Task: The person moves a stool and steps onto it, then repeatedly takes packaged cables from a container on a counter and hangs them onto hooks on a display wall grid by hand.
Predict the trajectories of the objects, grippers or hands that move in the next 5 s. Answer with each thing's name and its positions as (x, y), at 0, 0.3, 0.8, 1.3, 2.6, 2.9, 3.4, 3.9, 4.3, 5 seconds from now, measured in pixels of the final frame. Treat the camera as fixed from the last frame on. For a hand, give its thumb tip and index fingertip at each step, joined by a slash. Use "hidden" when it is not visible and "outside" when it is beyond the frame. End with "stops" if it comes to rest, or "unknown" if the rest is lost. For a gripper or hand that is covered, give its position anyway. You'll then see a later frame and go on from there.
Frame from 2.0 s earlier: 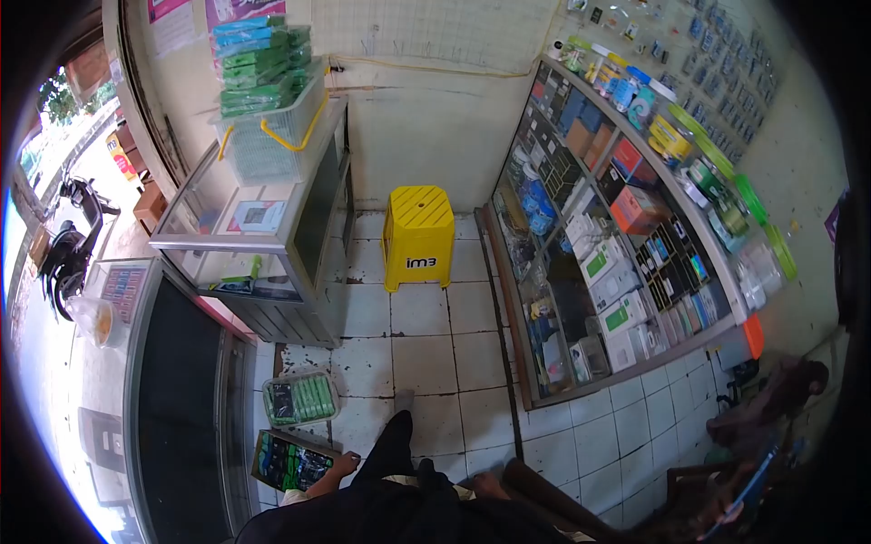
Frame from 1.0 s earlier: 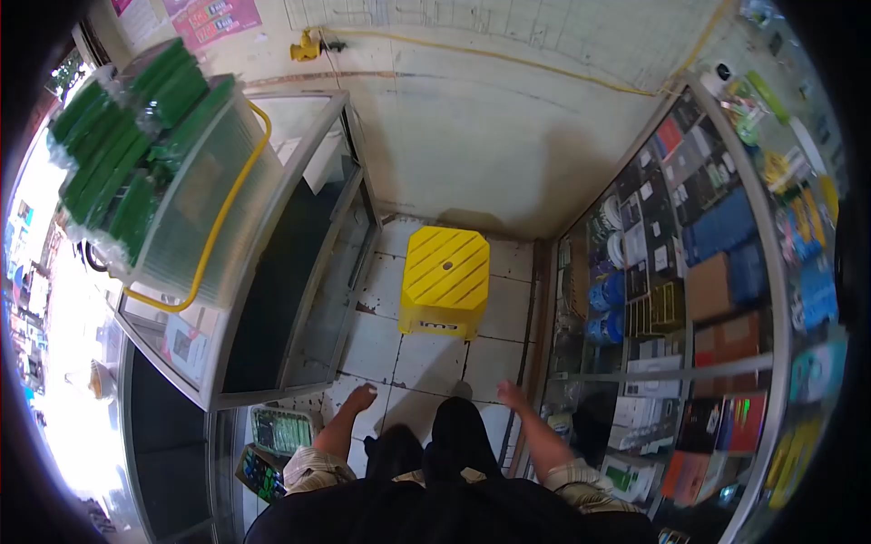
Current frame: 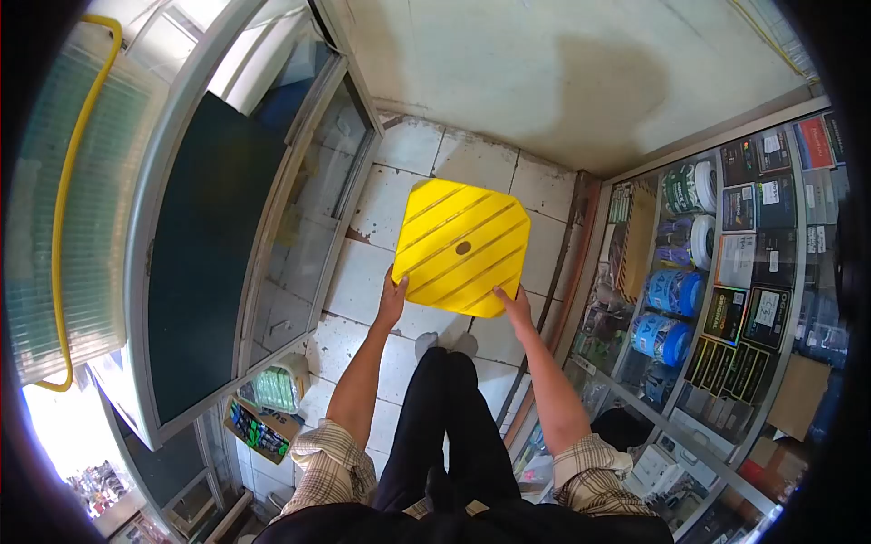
yellow plastic stool: (463, 249) (461, 259) (436, 241) stops
left hand: (406, 276)/(398, 263) (405, 294)/(394, 281) (365, 421)/(365, 417) (382, 327)/(383, 318) (200, 339)/(214, 318) unknown
right hand: (497, 286)/(506, 279) (490, 307)/(505, 295) (506, 444)/(512, 441) (537, 325)/(530, 324) outside unknown

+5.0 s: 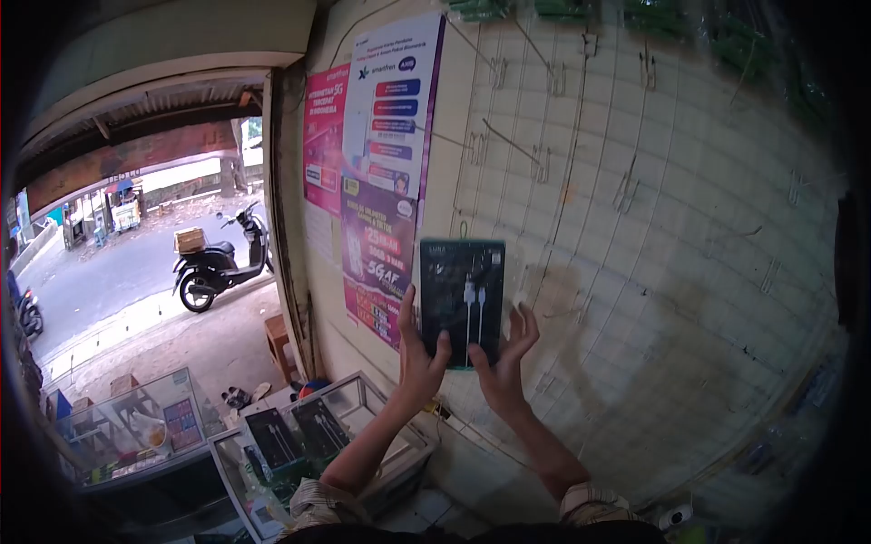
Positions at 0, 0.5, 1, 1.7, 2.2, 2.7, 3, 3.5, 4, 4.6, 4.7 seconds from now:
black and teal cable package: (461, 302) (443, 73) (445, 56) (477, 92) (492, 109) (477, 115) stops
black and teal cable package: (274, 437) (274, 437) (274, 437) (274, 437) (274, 437) (274, 437) (274, 437) (270, 435) (265, 431) (335, 339) (360, 327)
left hand: (443, 330)/(407, 289) (447, 117)/(412, 68) (449, 83)/(424, 50) (479, 124)/(460, 85) (481, 140)/(473, 110) (338, 245)/(343, 227) (244, 399)/(246, 392) (266, 458)/(252, 452) (267, 457)/(252, 449) (318, 374)/(304, 359) (339, 360)/(325, 345)
right hand: (473, 343)/(519, 307) (455, 95)/(483, 55) (453, 67)/(478, 35) (487, 113)/(503, 75) (507, 118)/(523, 93) (386, 249)/(381, 235) (348, 431)/(341, 424) (285, 452)/(282, 427) (285, 450)/(277, 424) (352, 324)/(384, 268) (372, 324)/(402, 270)

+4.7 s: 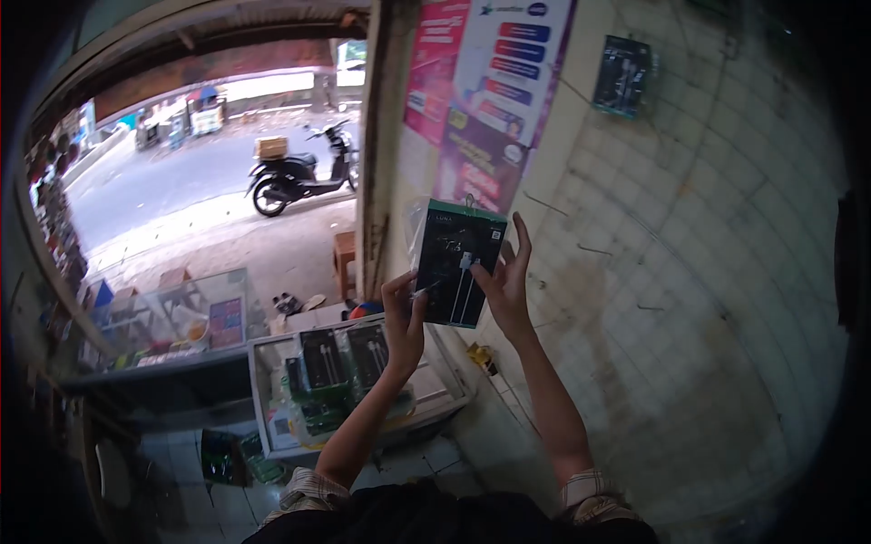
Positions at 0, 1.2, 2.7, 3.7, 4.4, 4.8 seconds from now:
black and teal cable package: (459, 265) (600, 20) (621, 71) stops
black and green cable package: (323, 359) (323, 359) hidden (322, 358) (337, 331) (459, 298)
left hand: (423, 294)/(412, 275) (589, 35)/outside (586, 119)/(577, 89) (310, 381)/(300, 369) (326, 371)/(304, 355) (432, 344)/(409, 320)
right hand: (473, 266)/(517, 216) (615, 7)/outside (631, 67)/(639, 49) (336, 376)/(339, 351) (371, 335)/(392, 304) (475, 309)/(510, 255)

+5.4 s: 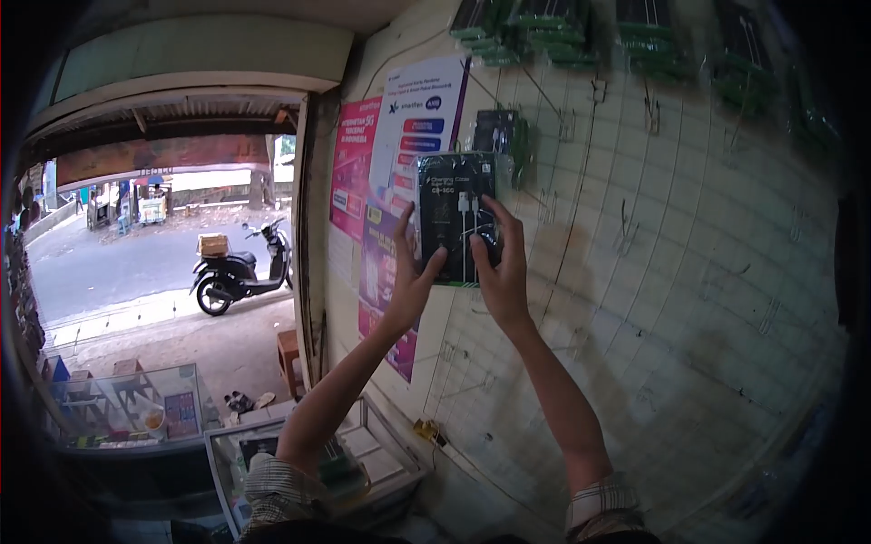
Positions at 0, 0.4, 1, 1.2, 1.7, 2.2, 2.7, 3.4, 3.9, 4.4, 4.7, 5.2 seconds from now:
black and green cable package: (459, 219) (454, 111) (463, 114) (479, 128) (491, 141) stops
black and green cable package: (315, 435) (315, 435) (315, 435) (315, 435) (315, 435) (315, 435) (315, 435) (318, 427) (366, 390) (431, 326) (462, 305) (516, 147)
left hand: (446, 249)/(409, 204) (443, 141)/(429, 112) (448, 133)/(435, 113) (463, 147)/(452, 131) (487, 182)/(470, 152) (334, 288)/(336, 276) (283, 443)/(276, 433) (315, 456)/(303, 438) (343, 367)/(301, 327) (419, 338)/(379, 303) (449, 313)/(414, 271) (503, 145)/(498, 109)
right hand: (478, 236)/(488, 201) (463, 116)/(473, 88) (467, 115)/(478, 89) (482, 128)/(492, 102) (504, 159)/(513, 131) (377, 277)/(368, 270) (336, 422)/(338, 413) (334, 439)/(339, 426) (387, 406)/(396, 382) (451, 353)/(474, 331) (480, 311)/(539, 272) (523, 128)/(532, 100)

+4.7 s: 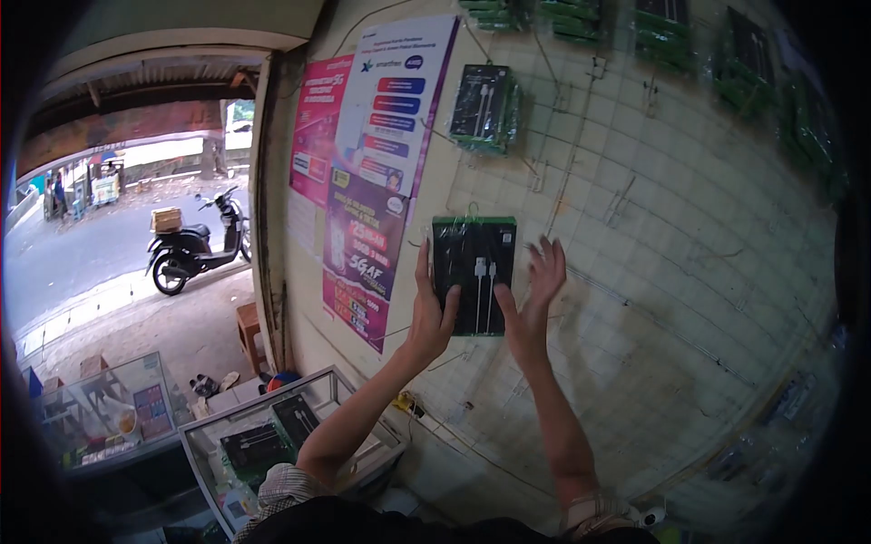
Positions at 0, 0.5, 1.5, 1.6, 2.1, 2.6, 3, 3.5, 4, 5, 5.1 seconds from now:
black and green cable package: (474, 276) (531, 114) (555, 126) (556, 129) (557, 124) stops
black and green cable package: (297, 420) (297, 420) (297, 420) (297, 420) (297, 420) (297, 420) (297, 420) (302, 418) (342, 402) (531, 227) (545, 181)
left hand: (457, 285)/(420, 239) (520, 109)/(517, 71) (545, 134)/(543, 108) (546, 143)/(547, 116) (542, 148)/(549, 115) (313, 348)/(312, 333) (290, 450)/(276, 437) (313, 451)/(292, 438) (300, 418)/(268, 408) (509, 251)/(475, 196) (534, 205)/(498, 144)
right hand: (496, 283)/(555, 242) (546, 94)/(556, 68) (556, 112)/(567, 93) (557, 119)/(571, 99) (559, 136)/(573, 113) (345, 374)/(337, 361) (329, 425)/(329, 416) (321, 433)/(324, 419) (369, 418)/(366, 398) (545, 245)/(585, 203) (558, 196)/(587, 156)

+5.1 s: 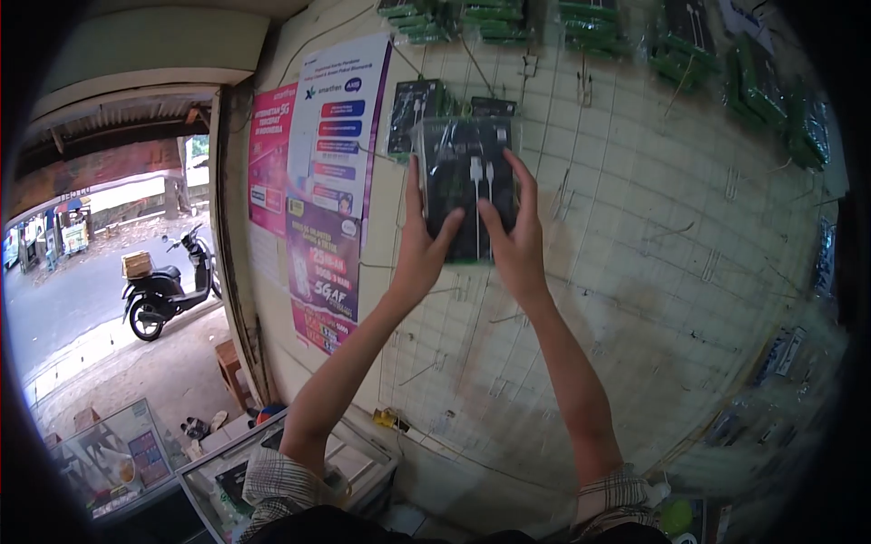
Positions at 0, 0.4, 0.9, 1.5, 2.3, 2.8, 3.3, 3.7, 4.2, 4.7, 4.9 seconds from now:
black and green cable package: (468, 190) (465, 96) (466, 105) (490, 126) (489, 136) stops
black and green cable package: hidden hidden hidden hidden (290, 455) (290, 455) (295, 452) (322, 424) (370, 369) (435, 315) (469, 250)
left hand: (463, 215)/(421, 160) (464, 113)/(438, 69) (463, 117)/(440, 83) (478, 166)/(476, 131) (236, 413)/(226, 400) (315, 489)/(293, 482) (322, 483)/(303, 478) (282, 418)/(243, 406) (353, 357)/(324, 331) (412, 285)/(400, 264) (443, 209)/(434, 186)
right hand: (484, 203)/(510, 159) (475, 94)/(490, 62) (472, 101)/(486, 73) (486, 163)/(505, 124) (311, 387)/(302, 377) (313, 465)/(318, 450) (316, 454)/(314, 440) (355, 431)/(353, 415) (408, 390)/(407, 370) (451, 313)/(481, 269) (487, 235)/(495, 200)

